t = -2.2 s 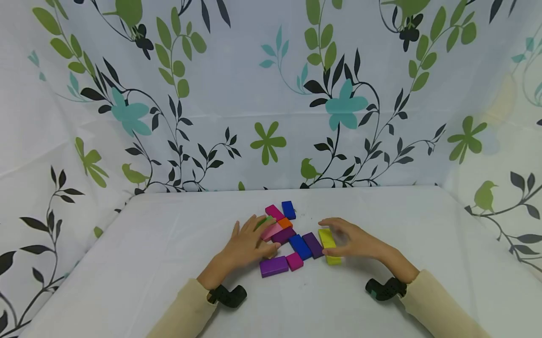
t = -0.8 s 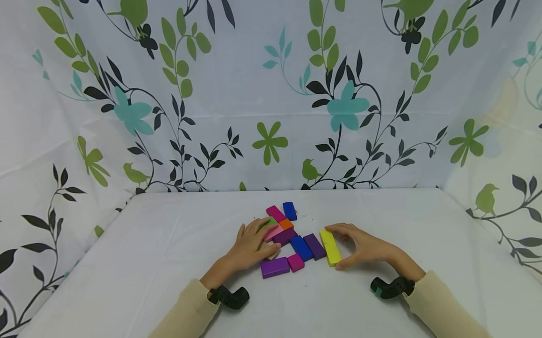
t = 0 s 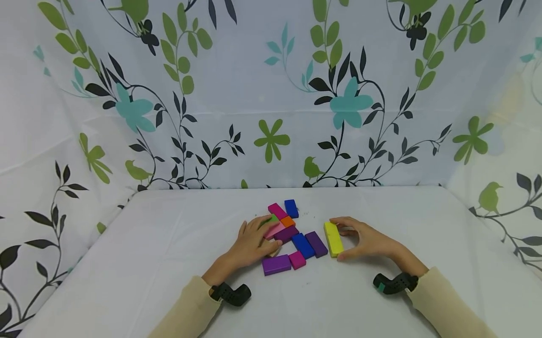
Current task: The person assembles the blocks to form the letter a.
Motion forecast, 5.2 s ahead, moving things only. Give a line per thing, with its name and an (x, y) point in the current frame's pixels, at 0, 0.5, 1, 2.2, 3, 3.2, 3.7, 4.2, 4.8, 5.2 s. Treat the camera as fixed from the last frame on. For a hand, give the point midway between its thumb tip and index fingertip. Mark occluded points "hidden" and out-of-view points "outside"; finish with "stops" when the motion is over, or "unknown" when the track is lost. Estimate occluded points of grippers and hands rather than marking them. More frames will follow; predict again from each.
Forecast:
yellow rectangular block: (334, 239) (329, 232) (329, 227) stops
right hand: (329, 237) (324, 230) (325, 227) (324, 226) (321, 217) (319, 221) (313, 234) (310, 240) stops

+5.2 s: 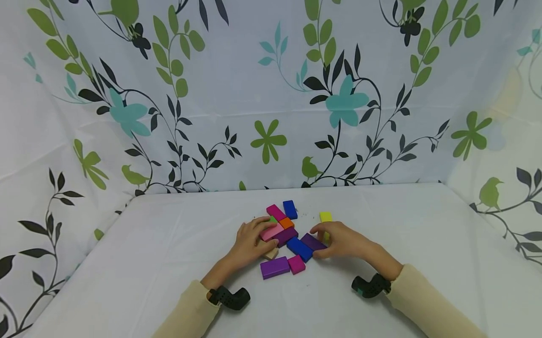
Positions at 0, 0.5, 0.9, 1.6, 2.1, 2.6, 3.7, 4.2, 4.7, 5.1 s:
dark purple rectangular block: (314, 244) (313, 243) (315, 241) (314, 234) (314, 228) (309, 222) (309, 218) stops
right hand: (307, 246) (309, 245) (311, 244) (311, 236) (311, 229) (307, 222) (307, 218) stops

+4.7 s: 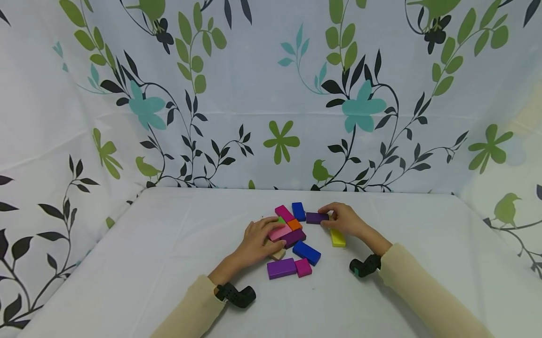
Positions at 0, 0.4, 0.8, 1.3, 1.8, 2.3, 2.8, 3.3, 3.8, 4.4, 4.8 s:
right hand: (316, 217) (316, 217) (315, 216) (317, 216) (315, 221) (313, 229) (306, 239) (301, 251) (299, 264) stops

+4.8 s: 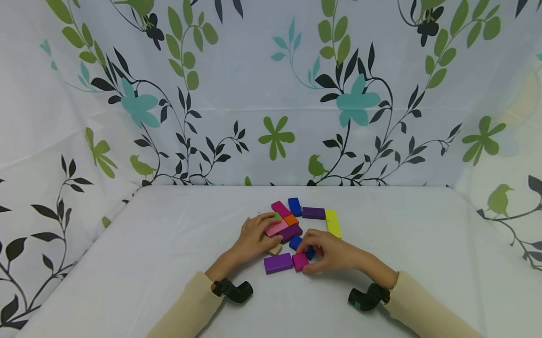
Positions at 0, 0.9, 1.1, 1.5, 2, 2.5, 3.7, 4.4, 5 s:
small magenta square block: (301, 262) (305, 259) (307, 257) (314, 255) (327, 252) (333, 249) (336, 246) stops
right hand: (295, 262) (300, 259) (302, 258) (310, 255) (321, 253) (328, 249) (334, 247) stops

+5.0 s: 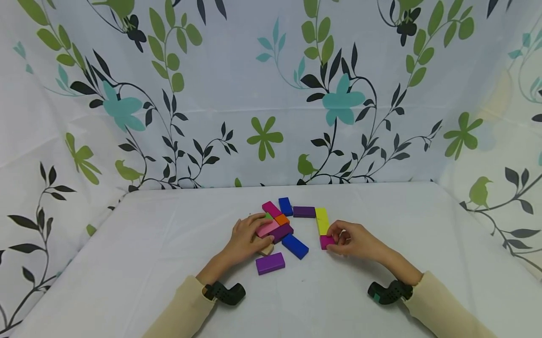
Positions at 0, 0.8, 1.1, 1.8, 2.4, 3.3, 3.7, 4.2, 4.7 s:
right hand: (325, 243) (325, 243) (324, 242) (324, 241) (316, 245) (294, 249) (297, 248) stops

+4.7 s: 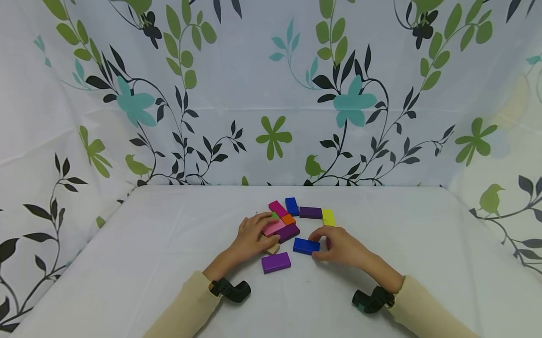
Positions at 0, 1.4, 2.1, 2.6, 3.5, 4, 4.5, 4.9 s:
right hand: (306, 248) (314, 243) (317, 235) (321, 231) stops

